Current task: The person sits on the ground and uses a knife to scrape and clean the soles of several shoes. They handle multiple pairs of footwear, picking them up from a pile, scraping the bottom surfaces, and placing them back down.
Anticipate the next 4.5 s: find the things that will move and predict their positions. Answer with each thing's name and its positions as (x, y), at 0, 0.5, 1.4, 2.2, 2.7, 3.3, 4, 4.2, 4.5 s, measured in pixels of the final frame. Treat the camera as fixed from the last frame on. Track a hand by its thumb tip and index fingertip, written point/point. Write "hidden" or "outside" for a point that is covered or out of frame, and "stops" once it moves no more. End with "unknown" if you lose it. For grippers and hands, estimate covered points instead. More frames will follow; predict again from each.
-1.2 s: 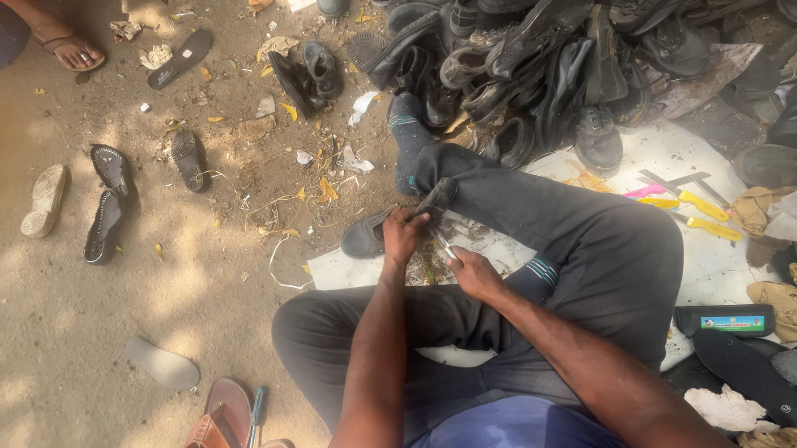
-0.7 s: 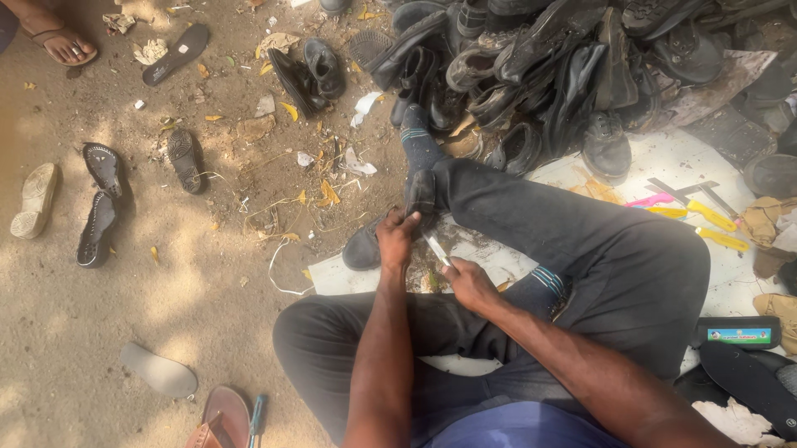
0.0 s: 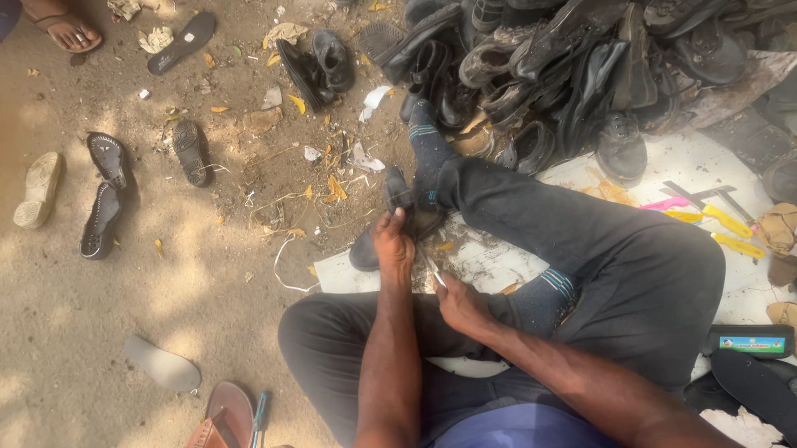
worn black shoe: (394, 220) (398, 232) (417, 202) (414, 204) (425, 222) (430, 209) (429, 215) stops
knife with yellow handle: (435, 271) (455, 265) (432, 249) (417, 284) (436, 289) (463, 271) (446, 293) (436, 280) (434, 284)
left hand: (401, 208)/(402, 202) (424, 200)/(419, 193) (424, 216)/(423, 213) (414, 207)/(405, 201) (431, 249)/(418, 255) (442, 228)/(441, 241) (431, 220)/(428, 235) (422, 218)/(418, 230) (419, 216)/(414, 229)
right hand: (436, 279)/(437, 277) (457, 273)/(459, 274) (432, 254)/(434, 267) (422, 304)/(428, 314) (438, 301)/(444, 306) (460, 278)/(468, 291) (440, 307)/(443, 317) (427, 285)/(428, 296) (427, 288)/(426, 297)

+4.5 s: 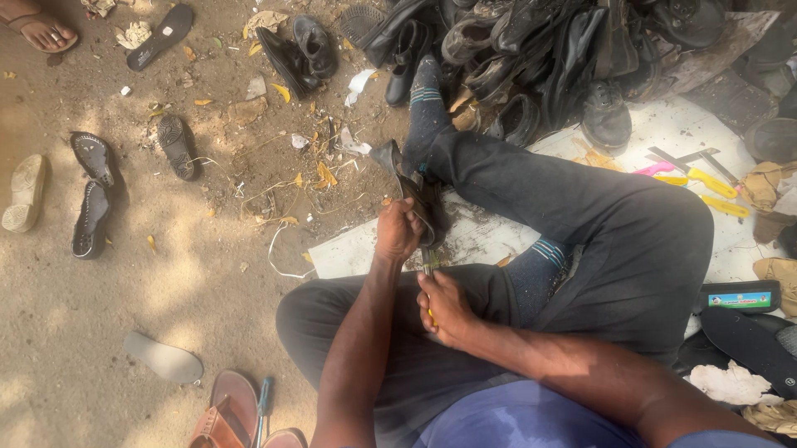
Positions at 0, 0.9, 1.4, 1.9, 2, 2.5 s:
worn black shoe: (418, 199) (382, 211) (375, 213) (373, 213) (375, 210) (357, 215)
knife with yellow handle: (428, 266) (422, 255) (425, 198) (418, 199) (411, 189) (398, 222)
left hand: (410, 199)/(406, 212) (347, 205)/(337, 199) (394, 185)/(388, 193) (395, 187)/(390, 195) (395, 189)/(391, 198) (365, 192)/(367, 200)
right hand: (422, 271)/(421, 279) (434, 274)/(436, 261) (437, 210)/(440, 201) (429, 216)/(432, 222) (418, 203)/(420, 210) (408, 240)/(415, 241)

